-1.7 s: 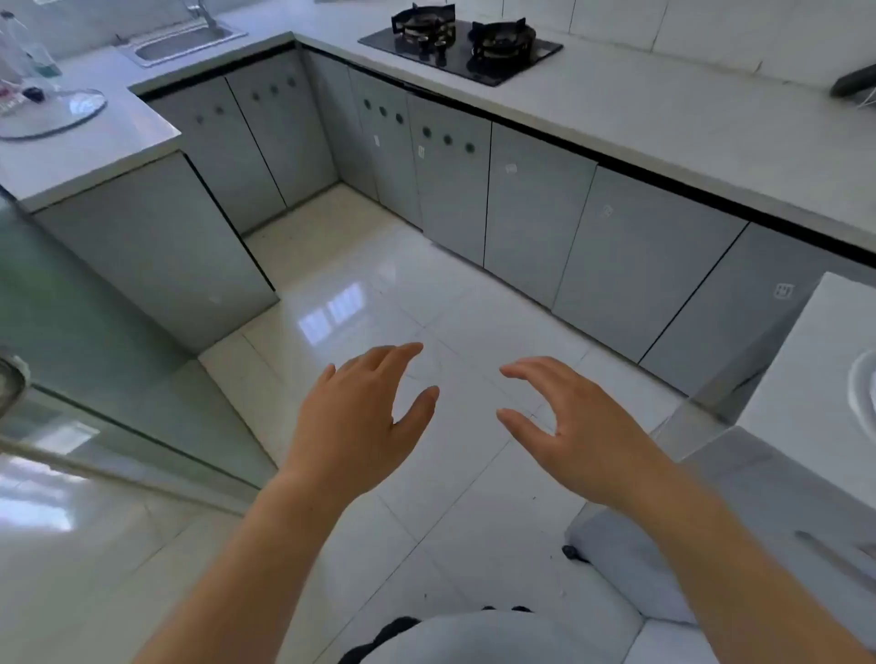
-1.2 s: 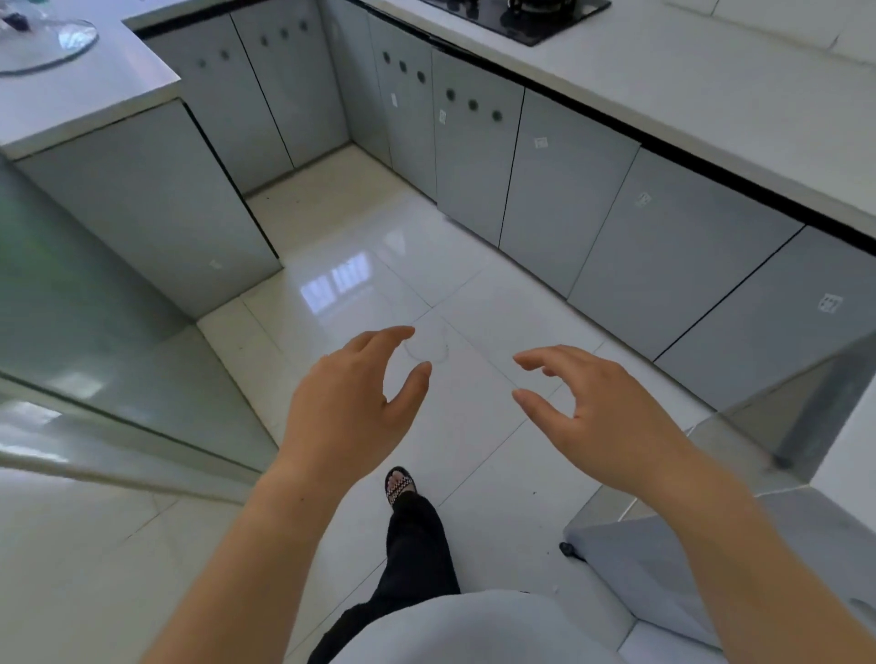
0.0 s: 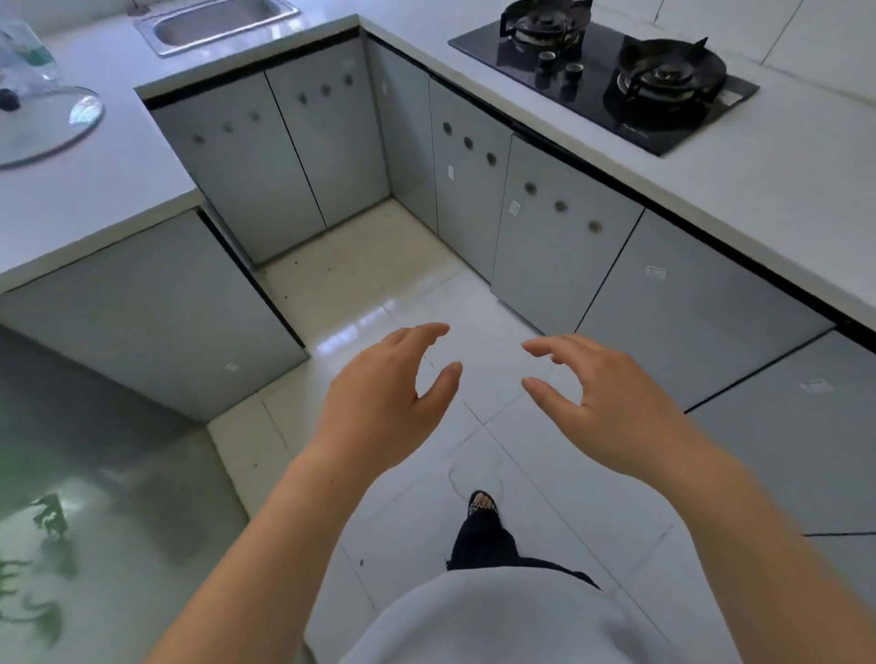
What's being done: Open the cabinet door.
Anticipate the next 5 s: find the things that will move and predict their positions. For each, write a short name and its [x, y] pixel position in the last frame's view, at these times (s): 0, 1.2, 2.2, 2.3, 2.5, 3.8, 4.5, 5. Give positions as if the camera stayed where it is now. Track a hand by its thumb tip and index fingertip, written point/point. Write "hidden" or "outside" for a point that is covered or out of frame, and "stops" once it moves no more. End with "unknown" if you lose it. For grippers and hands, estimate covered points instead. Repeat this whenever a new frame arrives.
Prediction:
left hand: [455, 363]/[447, 325] [352, 78]/[357, 75] [446, 52]/[458, 51] [445, 53]/[458, 52] [438, 52]/[451, 54] [494, 148]/[504, 129] [491, 154]/[501, 127] [490, 162]/[500, 144]
right hand: [523, 376]/[515, 342] [385, 81]/[392, 78] [471, 59]/[482, 60] [469, 61]/[483, 64] [457, 58]/[473, 59] [510, 160]/[523, 147] [529, 161]/[540, 151] [521, 167]/[532, 157]

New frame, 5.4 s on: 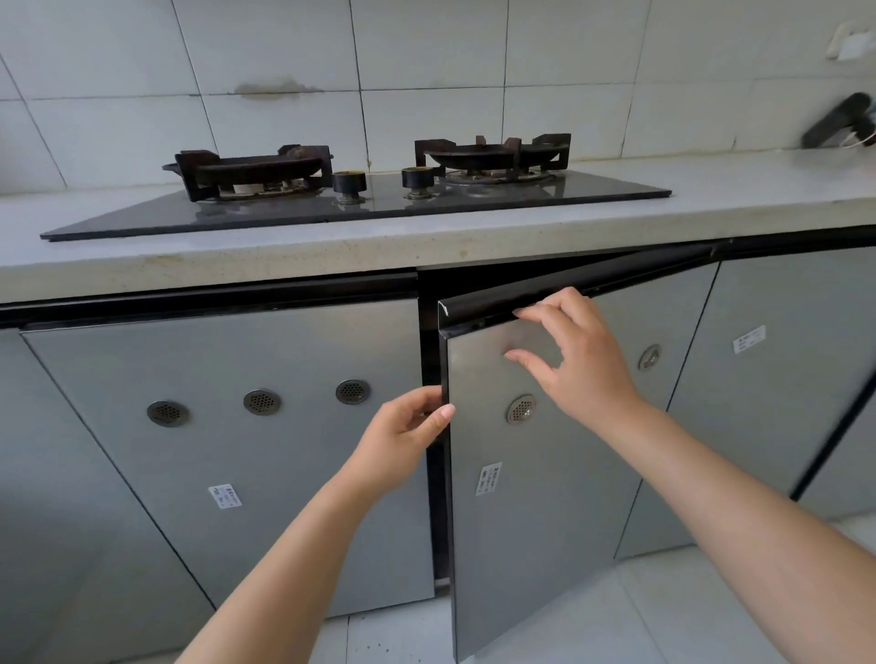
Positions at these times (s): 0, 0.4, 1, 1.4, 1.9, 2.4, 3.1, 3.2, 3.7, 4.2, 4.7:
grey cabinet door with round vents (right-hinged): [561, 452] [560, 466] [572, 477] [619, 518] [719, 583] outside outside outside outside outside [634, 448]
left hand: [452, 407]/[470, 397] [465, 421]/[482, 410] [510, 467]/[522, 450] [603, 540]/[597, 511] [750, 621]/[738, 582] outside outside outside outside outside [549, 483]/[557, 443]
right hand: [510, 352]/[522, 316] [533, 337]/[555, 301] [566, 327]/[578, 312] [658, 361]/[651, 332] [844, 411]/[816, 364] outside outside outside outside outside [669, 455]/[670, 426]

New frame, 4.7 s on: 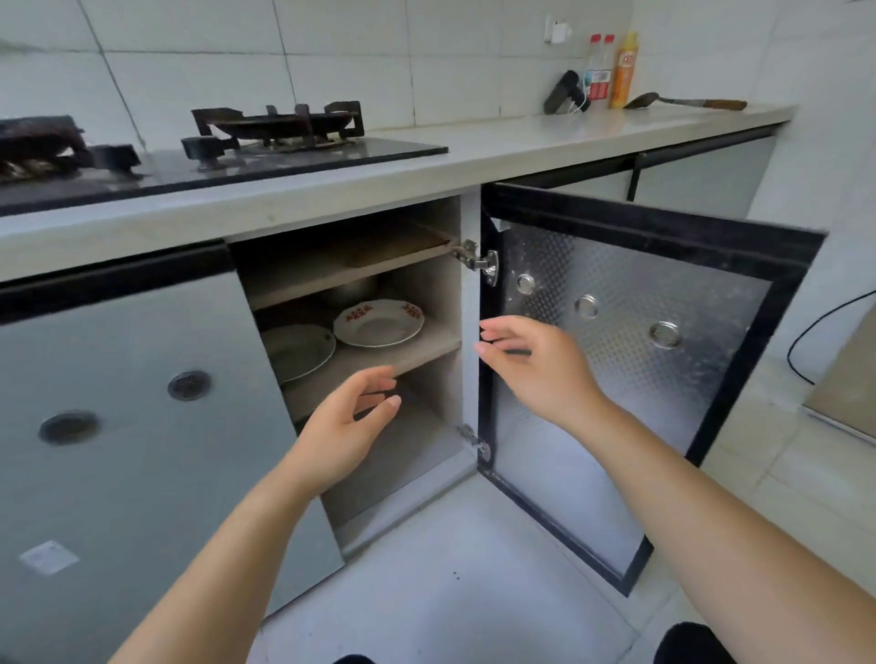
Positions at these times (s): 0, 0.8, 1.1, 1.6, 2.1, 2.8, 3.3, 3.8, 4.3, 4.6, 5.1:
grey cabinet door with round vents (left-hinged): [137, 459] [137, 459] [116, 461] [130, 462] [154, 465] [157, 496] [96, 575] outside outside outside outside
left hand: [397, 397]/[398, 366] [129, 398]/[125, 370] [67, 372]/[58, 335] [32, 309]/[7, 267] [41, 322]/[17, 291] [10, 341]/[9, 308] outside outside unknown
right hand: [474, 344]/[473, 325] [212, 300]/[224, 289] [213, 300]/[223, 294] [215, 319]/[230, 312] [221, 352]/[230, 347] [220, 377]/[230, 372] [178, 503]/[157, 476] outside outside outside outside

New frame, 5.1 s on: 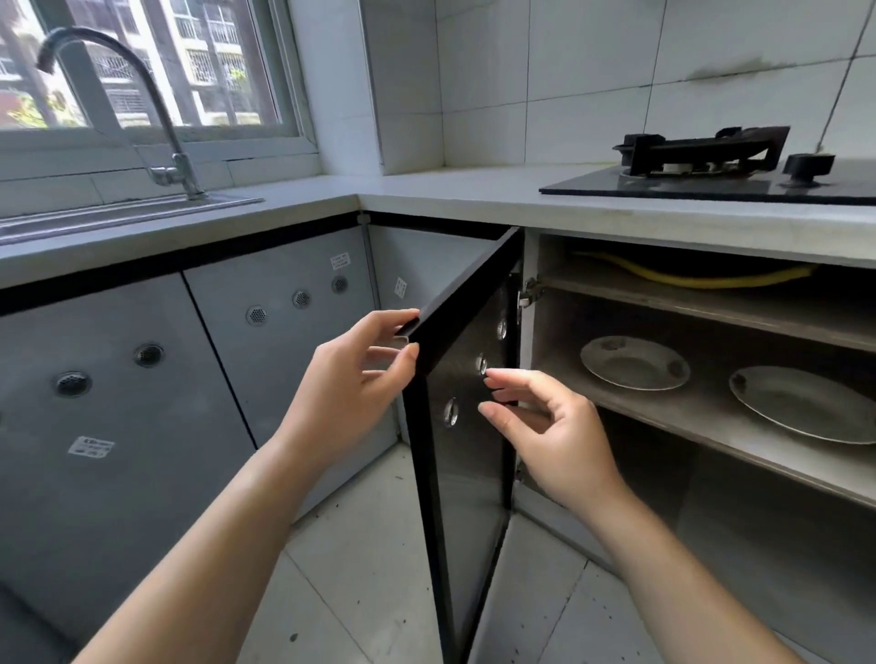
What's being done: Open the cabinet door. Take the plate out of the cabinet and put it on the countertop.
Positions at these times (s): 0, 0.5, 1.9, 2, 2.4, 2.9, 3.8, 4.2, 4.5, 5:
grey cabinet door with round vents (left-hinged): [465, 438] [438, 440] [514, 374] stops
white plate with pink and blue flowers: [635, 363] [635, 363] [635, 363] [635, 363] [635, 363] [635, 363] [635, 363] [634, 367] [641, 378] [643, 381]
left hand: [409, 350]/[423, 317] [337, 330]/[350, 303] [399, 292]/[404, 262] [445, 305]/[452, 273] [645, 383]/[641, 360] [630, 404]/[628, 393] [618, 406]/[615, 393] [604, 398]/[603, 389] [596, 387]/[593, 382] [611, 388]/[605, 368]
right hand: [480, 409]/[482, 376] [426, 357]/[434, 308] [452, 328]/[463, 271] [497, 342]/[508, 288] [700, 409]/[700, 377] [678, 422]/[684, 405] [639, 394]/[640, 389] [643, 396]/[643, 393] [660, 411]/[662, 407] [682, 393]/[696, 378]

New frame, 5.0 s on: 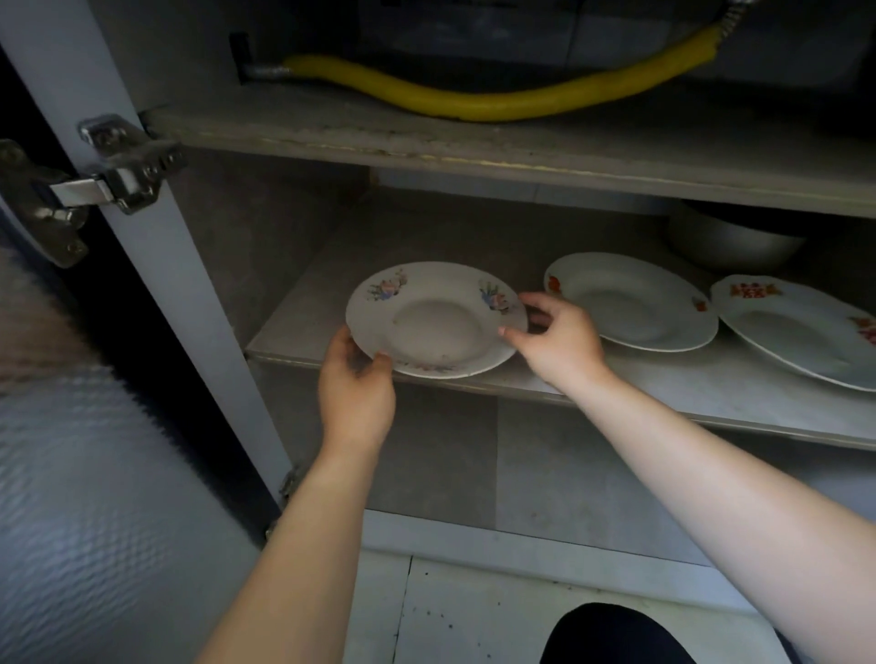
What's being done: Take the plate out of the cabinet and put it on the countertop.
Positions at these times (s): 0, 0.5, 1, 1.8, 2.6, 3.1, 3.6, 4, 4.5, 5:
white plate with pink and blue flowers: [437, 319] [446, 341] [448, 351] [442, 407] [374, 438] hidden hidden hidden hidden hidden
left hand: [388, 351]/[369, 317] [392, 374]/[343, 332] [383, 378]/[369, 341] [359, 446]/[333, 389] [260, 513]/[221, 438] unknown
right hand: [496, 328]/[509, 295] [517, 354]/[529, 308] [520, 355]/[532, 318] [529, 411]/[549, 367] [490, 434]/[496, 375] unknown

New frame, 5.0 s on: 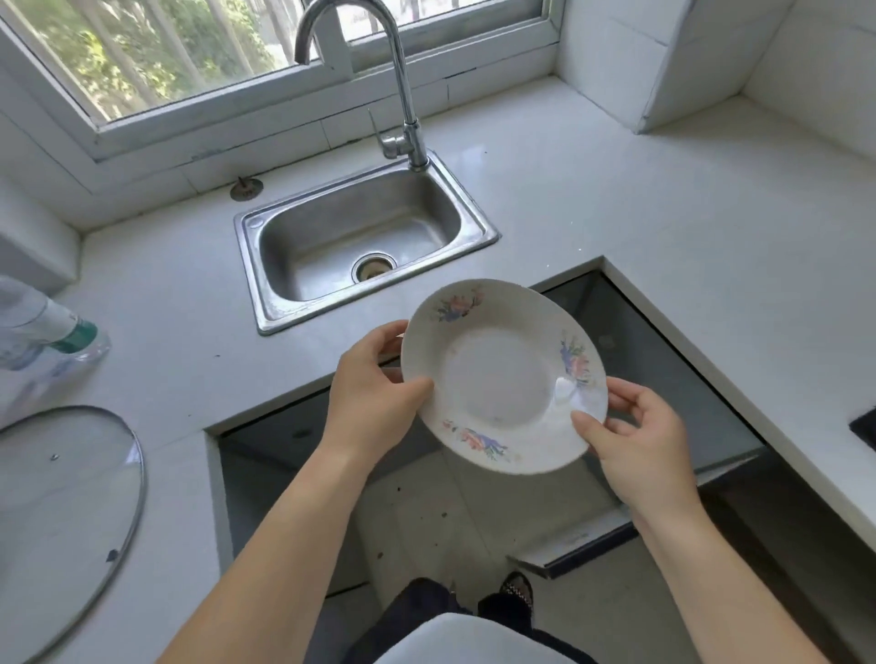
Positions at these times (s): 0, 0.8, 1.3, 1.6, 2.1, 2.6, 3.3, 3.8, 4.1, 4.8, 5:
white plate with pink and blue flowers: [504, 376] [457, 209] [506, 183] [531, 150] [546, 140] [555, 142] [549, 94] stops
left hand: [427, 382]/[420, 320] [393, 202]/[404, 164] [443, 171]/[466, 147] [480, 147]/[497, 124] [506, 144]/[513, 133] [518, 155]/[517, 139] [516, 111]/[508, 94] [514, 106]/[510, 90] [515, 105]/[513, 88] [538, 114]/[539, 112] [537, 115]/[538, 114]
right hand: [573, 412]/[596, 379] [509, 246]/[526, 219] [557, 218]/[576, 193] [576, 176]/[591, 157] [584, 152]/[589, 136] [591, 151]/[594, 136] [581, 100]/[584, 85] [578, 98]/[581, 86] [578, 97]/[581, 85] [562, 119]/[562, 114] [562, 119]/[561, 116]

